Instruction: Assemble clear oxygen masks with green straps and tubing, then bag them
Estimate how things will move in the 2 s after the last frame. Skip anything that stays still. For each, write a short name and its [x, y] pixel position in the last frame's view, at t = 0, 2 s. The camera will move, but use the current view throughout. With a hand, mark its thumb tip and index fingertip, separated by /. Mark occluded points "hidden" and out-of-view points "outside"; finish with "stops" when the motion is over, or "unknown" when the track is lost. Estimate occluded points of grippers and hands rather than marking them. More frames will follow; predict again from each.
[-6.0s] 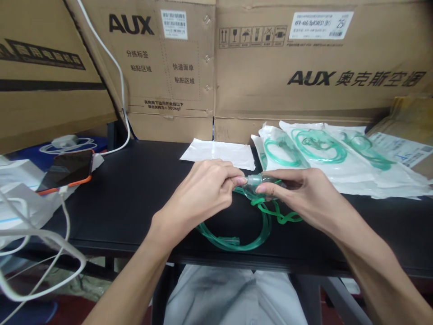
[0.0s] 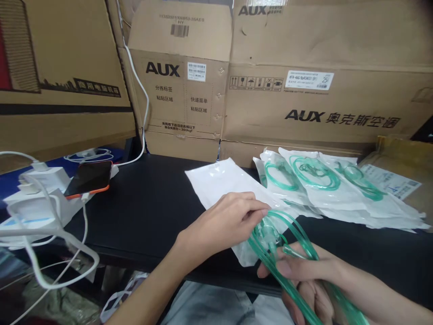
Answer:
clear oxygen mask with green strap and attached tubing: [276, 244] [232, 205]
white and clear packaging bag: [233, 200] [242, 221]
left hand: [267, 211]/[276, 216] [266, 262]/[258, 278]
right hand: [271, 257]/[261, 269] [273, 295]/[268, 231]

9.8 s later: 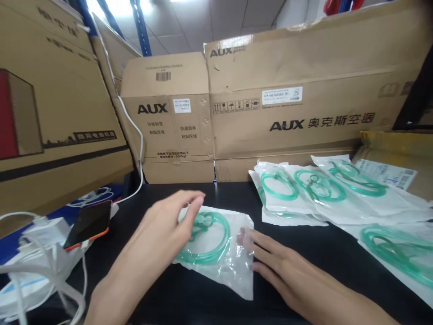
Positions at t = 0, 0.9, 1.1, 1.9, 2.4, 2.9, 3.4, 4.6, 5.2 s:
white and clear packaging bag: [211, 246] [222, 253] [223, 255] [225, 246] [229, 248] [205, 232] [224, 195] [228, 193] [228, 193]
clear oxygen mask with green strap: [201, 224] [210, 231] [212, 232] [240, 243] [243, 243] [263, 240] [280, 238] [240, 240] [241, 245]
coiled green tubing: [202, 238] [214, 244] [215, 246] [249, 258] [242, 255] [267, 260] [291, 265] [247, 278] [245, 285]
left hand: [194, 209]/[196, 200] [197, 235]/[194, 218] [198, 237]/[195, 218] [199, 231]/[197, 217] [194, 228]/[199, 217] [220, 235]/[222, 215] [242, 205]/[235, 193] [247, 239]/[240, 224] [260, 248]/[255, 248]
right hand: [260, 270]/[241, 241] [260, 275]/[238, 246] [255, 273]/[236, 253] [308, 294]/[281, 254] [282, 279]/[266, 261] unknown

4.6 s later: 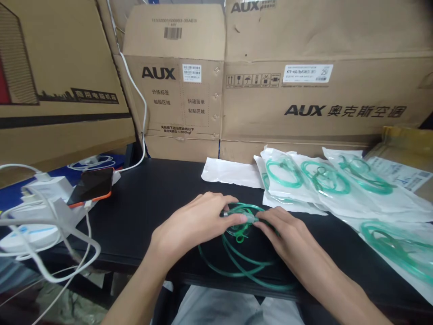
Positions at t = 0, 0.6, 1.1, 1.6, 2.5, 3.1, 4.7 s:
clear oxygen mask with green strap: [240, 218] [240, 221] [237, 225] [229, 236] [170, 204] stops
coiled green tubing: [244, 251] [241, 256] [245, 259] [249, 256] [252, 246] [256, 242] [271, 250]
left hand: [248, 217]/[240, 204] [259, 226]/[254, 226] [255, 229]/[244, 233] [232, 233]/[225, 232] [246, 219]/[239, 202] [256, 214]/[252, 211] [254, 218]/[251, 210]
right hand: [259, 221]/[251, 221] [256, 223]/[256, 232] [256, 225]/[250, 237] [262, 230]/[251, 243] [302, 241]/[286, 231] [304, 273]/[276, 263] unknown

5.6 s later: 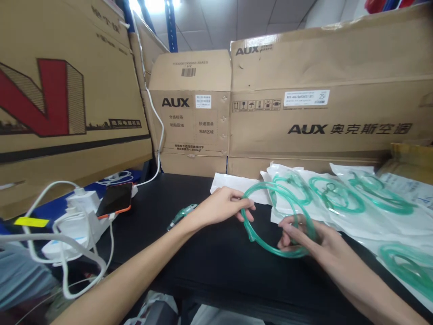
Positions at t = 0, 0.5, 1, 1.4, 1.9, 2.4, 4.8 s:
clear oxygen mask with green strap: [181, 216] [181, 216] [181, 216] [181, 216] [239, 225] [260, 219] [288, 237]
coiled green tubing: [278, 219] [203, 180] [196, 184] stops
left hand: [255, 203]/[254, 211] [200, 167]/[194, 173] [193, 176]/[191, 174] [206, 201]/[200, 196] [234, 239]/[244, 213] [263, 216]/[253, 221] [252, 231]/[249, 235]
right hand: [283, 223]/[280, 227] [213, 183]/[211, 184] [262, 247]/[252, 233] [260, 256]/[249, 246] [247, 234]/[241, 215] [259, 223]/[261, 214] unknown

